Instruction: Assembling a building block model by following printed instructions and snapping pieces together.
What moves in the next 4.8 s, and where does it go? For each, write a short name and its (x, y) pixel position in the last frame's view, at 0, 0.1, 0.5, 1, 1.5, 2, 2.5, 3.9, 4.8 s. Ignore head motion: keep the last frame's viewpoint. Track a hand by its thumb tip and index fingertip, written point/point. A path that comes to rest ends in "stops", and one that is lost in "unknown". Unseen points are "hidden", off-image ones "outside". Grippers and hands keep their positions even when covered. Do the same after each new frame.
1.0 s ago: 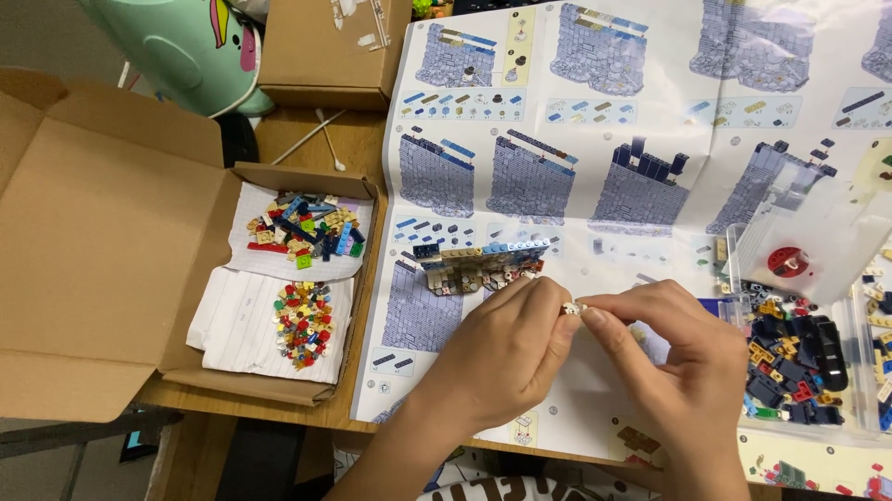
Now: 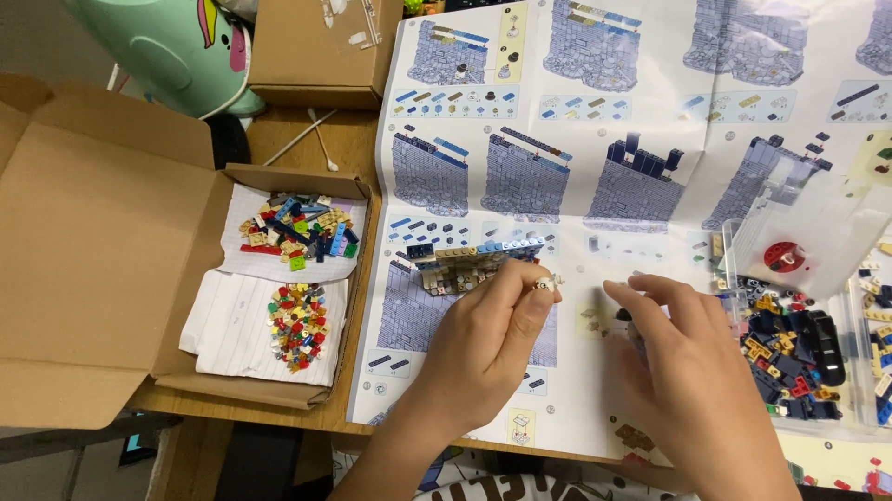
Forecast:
small white patterned block piece: (549, 283) (549, 283) (549, 282) (566, 298) (564, 300) (558, 314) (560, 316) (574, 303) (586, 306)
small black block piece: (623, 315) (623, 314) (596, 274) (582, 299) (582, 295) (577, 311) (573, 311) (577, 289) (591, 292)
left hand: (543, 298)/(546, 306) (545, 297)/(547, 303) (549, 297)/(543, 305) (561, 314)/(557, 319) (561, 316)/(548, 327) (562, 326)/(543, 345) (566, 327)/(543, 341) (561, 317)/(559, 321) (549, 320)/(570, 303)
right hand: (630, 349)/(609, 287) (633, 332)/(607, 290) (596, 284)/(601, 257) (580, 314)/(592, 294) (584, 311)/(593, 280) (584, 328)/(587, 302) (586, 327)/(583, 313) (569, 307)/(575, 268) (575, 312)/(576, 277)

